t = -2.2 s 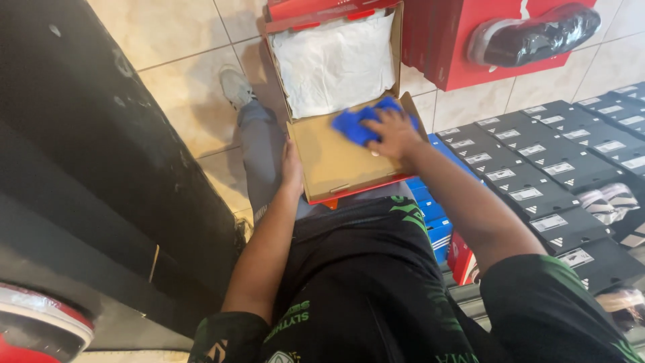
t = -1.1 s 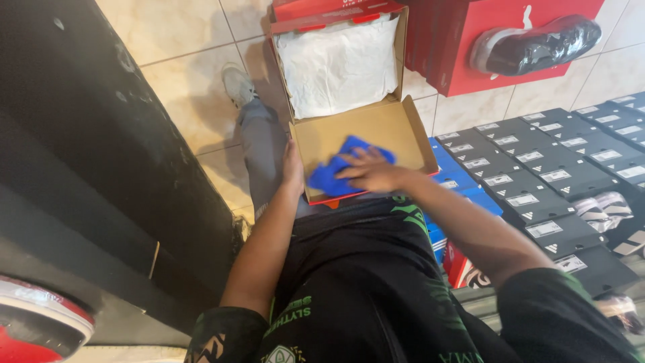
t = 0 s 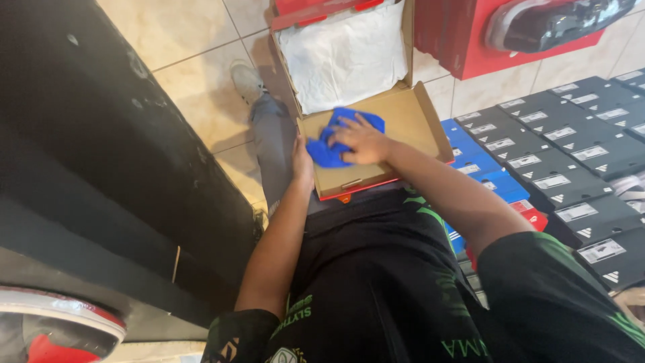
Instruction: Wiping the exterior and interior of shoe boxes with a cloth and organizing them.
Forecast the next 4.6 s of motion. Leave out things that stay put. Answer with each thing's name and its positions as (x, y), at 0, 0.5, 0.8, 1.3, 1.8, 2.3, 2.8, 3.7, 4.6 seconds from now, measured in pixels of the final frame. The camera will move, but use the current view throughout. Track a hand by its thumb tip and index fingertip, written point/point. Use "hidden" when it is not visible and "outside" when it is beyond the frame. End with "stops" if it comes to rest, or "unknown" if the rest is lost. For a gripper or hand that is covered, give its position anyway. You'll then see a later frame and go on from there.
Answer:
blue cleaning cloth: (339, 137) (374, 107) (374, 142) (350, 155) (339, 151) (348, 116) (391, 127) (412, 121) (401, 76)
red Puma shoe box: (355, 95) (353, 93) (354, 93) (357, 96) (358, 95) (354, 93) (353, 90) (335, 64) (335, 60)
left hand: (302, 137)/(302, 129) (302, 135)/(304, 127) (299, 133)/(304, 126) (303, 135)/(304, 127) (302, 134)/(303, 126) (301, 132)/(305, 127) (301, 130)/(303, 122) (272, 105)/(287, 113) (282, 76)/(273, 72)
right hand: (340, 158)/(328, 145) (370, 125)/(370, 109) (379, 158)/(370, 145) (352, 177)/(340, 159) (329, 176)/(322, 156) (340, 133)/(335, 113) (391, 144)/(391, 123) (419, 115)/(408, 108) (395, 56)/(394, 50)

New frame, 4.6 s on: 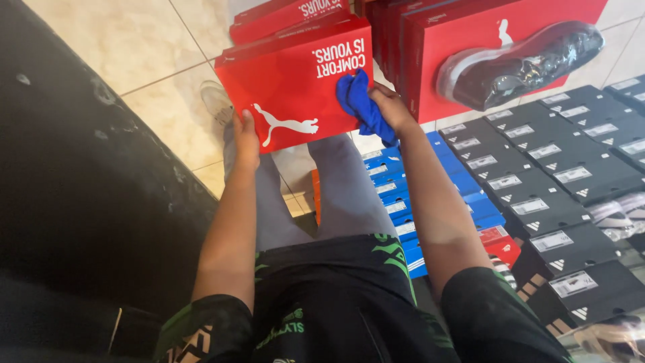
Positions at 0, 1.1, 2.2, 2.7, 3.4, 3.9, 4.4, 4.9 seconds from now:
blue cleaning cloth: (364, 106) (329, 179) (267, 183) (276, 169) (269, 164) (266, 161) (270, 156) (263, 133)
red Puma shoe box: (298, 89) (251, 162) (227, 162) (234, 150) (231, 142) (233, 140) (239, 137) (236, 134)
left hand: (247, 104)/(241, 98) (205, 183)/(210, 183) (179, 183)/(193, 184) (191, 168)/(204, 164) (193, 158)/(184, 160) (202, 151)/(193, 154) (204, 151)/(195, 152) (209, 151)/(192, 152)
right hand: (355, 88)/(357, 79) (321, 170)/(321, 150) (258, 176)/(268, 158) (273, 161)/(276, 145) (268, 156)/(281, 130) (262, 152)/(274, 129) (269, 145)/(279, 124) (263, 131)/(269, 117)

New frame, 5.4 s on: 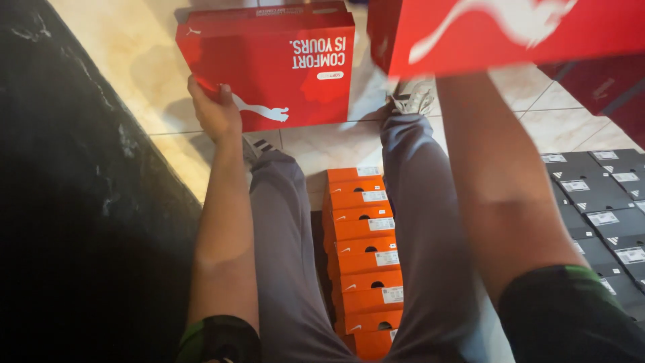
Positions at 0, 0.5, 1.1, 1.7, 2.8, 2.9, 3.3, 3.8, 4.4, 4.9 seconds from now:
blue cleaning cloth: (357, 79) (368, 75) (363, 112) (361, 112) outside outside outside outside outside outside
red Puma shoe box: (270, 71) (286, 73) (312, 74) (314, 75) (365, 30) stops
red Puma shoe box: (504, 25) (504, 25) (504, 25) (504, 25) (504, 25) (504, 25) (504, 25) outside outside outside
left hand: (223, 86)/(195, 73) (237, 85)/(207, 73) (260, 86)/(234, 76) (265, 89)/(234, 75) (366, 100)/(367, 91) (376, 81)/(376, 75) outside outside outside outside
right hand: (363, 41)/(369, 43) (377, 71)/(367, 70) (363, 105)/(365, 85) (366, 104)/(366, 87) outside outside outside outside outside outside

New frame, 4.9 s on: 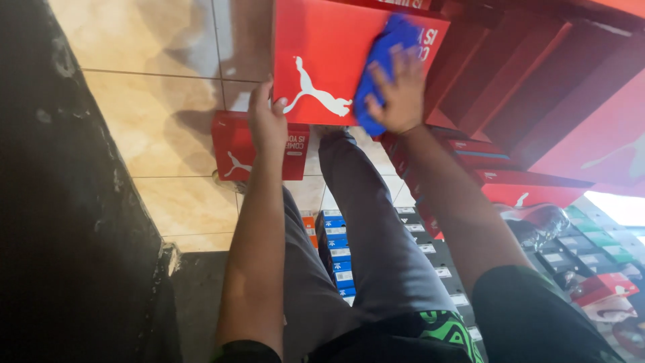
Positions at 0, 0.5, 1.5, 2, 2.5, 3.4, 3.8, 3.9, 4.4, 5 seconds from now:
blue cleaning cloth: (388, 71) (406, 90) outside outside outside outside outside outside outside outside
red Puma shoe box: (351, 63) (369, 80) outside outside outside outside outside outside outside outside
left hand: (279, 101)/(273, 81) (298, 74)/(283, 50) outside outside outside outside outside outside outside outside
right hand: (366, 95)/(372, 62) (417, 79)/(428, 68) outside unknown

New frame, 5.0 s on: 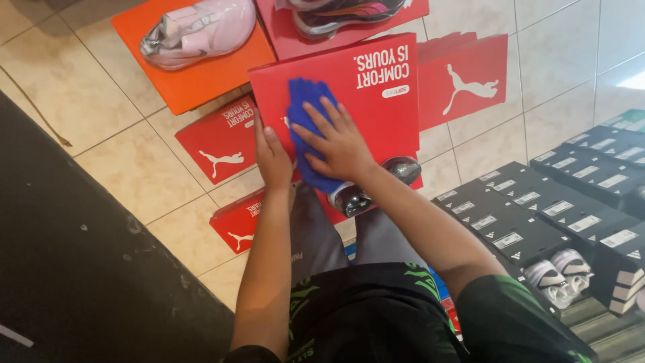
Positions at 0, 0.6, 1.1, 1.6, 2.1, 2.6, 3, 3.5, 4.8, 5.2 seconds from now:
blue cleaning cloth: (315, 133) (317, 145) (291, 113) (282, 99) (346, 79) (344, 124) (300, 136) (329, 90) (387, 64) (390, 124)
red Puma shoe box: (338, 106) (323, 114) (323, 124) (316, 127) (309, 123) (328, 112) (328, 116) (318, 107) (328, 102) (318, 102)
left hand: (265, 125)/(255, 106) (255, 137)/(245, 121) (238, 172)/(225, 134) (243, 187)/(210, 156) (242, 189)/(203, 164) (230, 180)/(203, 154) (256, 139)/(243, 123) (263, 130)/(235, 121) (289, 111)/(242, 120) (286, 115)/(240, 118)
right hand: (311, 150)/(298, 121) (317, 162)/(297, 137) (292, 138)/(266, 109) (280, 123)/(254, 93) (333, 101)/(319, 69) (339, 147)/(321, 122) (299, 156)/(278, 130) (321, 120)/(308, 81) (400, 36)/(396, 25) (396, 97)/(399, 83)

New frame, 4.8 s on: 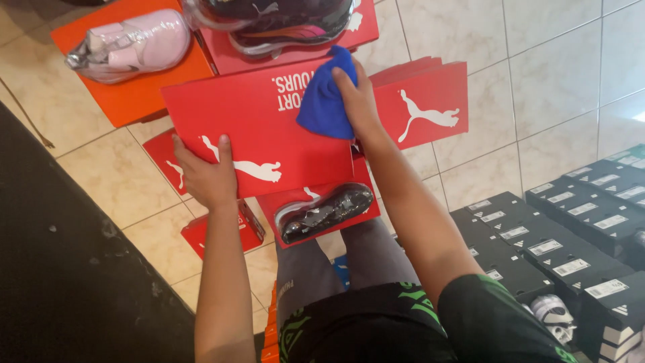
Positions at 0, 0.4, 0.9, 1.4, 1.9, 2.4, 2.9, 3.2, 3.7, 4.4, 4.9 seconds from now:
blue cleaning cloth: (329, 97) (335, 155) (330, 157) (242, 114) (210, 104) (192, 101) (263, 89) (169, 105) (267, 86) (310, 78) (179, 99)
red Puma shoe box: (264, 129) (258, 127) (251, 127) (252, 136) (240, 137) (244, 142) (250, 143) (254, 140) (252, 139) stops
left hand: (222, 135)/(174, 139) (223, 138)/(174, 136) (216, 137)/(168, 138) (214, 141)/(167, 142) (205, 141)/(158, 140) (207, 143)/(160, 141) (212, 145)/(166, 142) (214, 141)/(167, 138) (210, 143)/(166, 141) (204, 143)/(162, 142) (203, 144)/(157, 142)
right hand: (337, 72)/(341, 59) (341, 129)/(348, 115) (335, 131)/(343, 120) (228, 100)/(229, 67) (160, 84)/(188, 77) (153, 75)/(179, 84) (214, 76)/(245, 71) (122, 92)/(149, 91) (219, 68)/(246, 79) (269, 55)/(285, 64) (139, 79)/(170, 90)

